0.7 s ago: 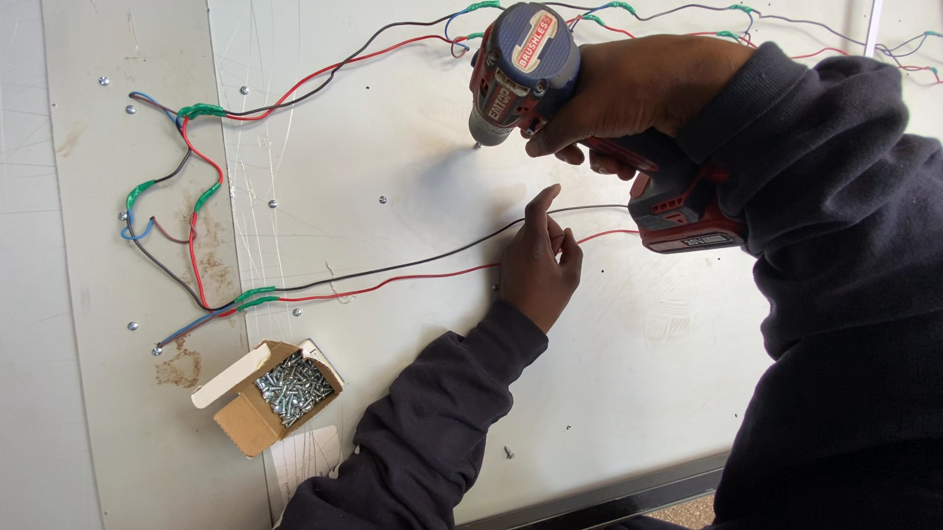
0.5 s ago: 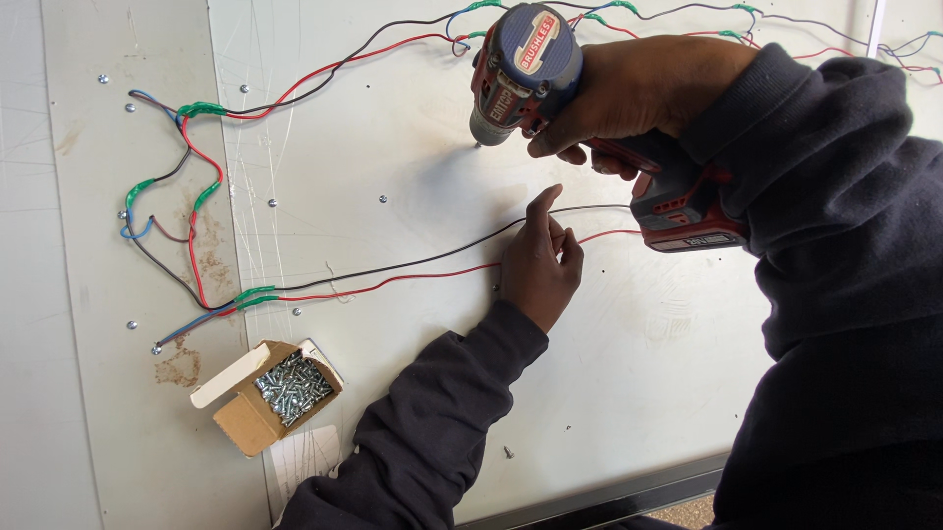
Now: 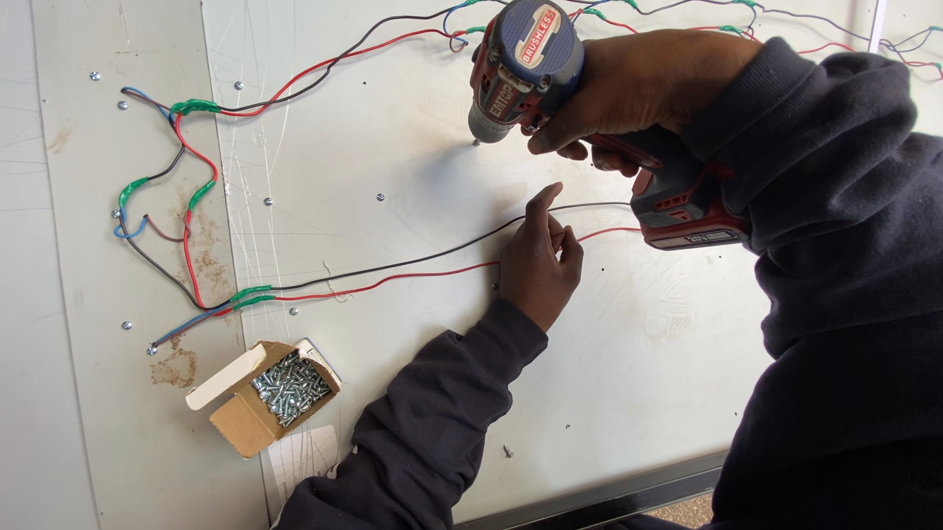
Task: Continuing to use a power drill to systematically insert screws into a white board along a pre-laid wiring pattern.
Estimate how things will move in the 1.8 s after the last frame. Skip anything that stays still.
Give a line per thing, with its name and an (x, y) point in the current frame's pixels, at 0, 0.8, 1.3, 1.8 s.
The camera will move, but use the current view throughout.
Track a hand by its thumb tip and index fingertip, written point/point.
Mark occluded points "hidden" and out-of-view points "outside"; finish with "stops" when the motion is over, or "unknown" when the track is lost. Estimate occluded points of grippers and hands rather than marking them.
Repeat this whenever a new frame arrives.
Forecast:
blue and red cordless drill: (569, 106) (569, 106) (571, 102) (730, 37)
small silver screw: (476, 143) (477, 141) (484, 134) (491, 126)
left hand: (565, 242)/(559, 195) (564, 242)/(560, 195) (572, 235)/(568, 202) (572, 230)/(579, 208)
right hand: (538, 154)/(557, 152) (543, 160)/(565, 160) (548, 155)/(554, 146) (537, 174)/(547, 172)

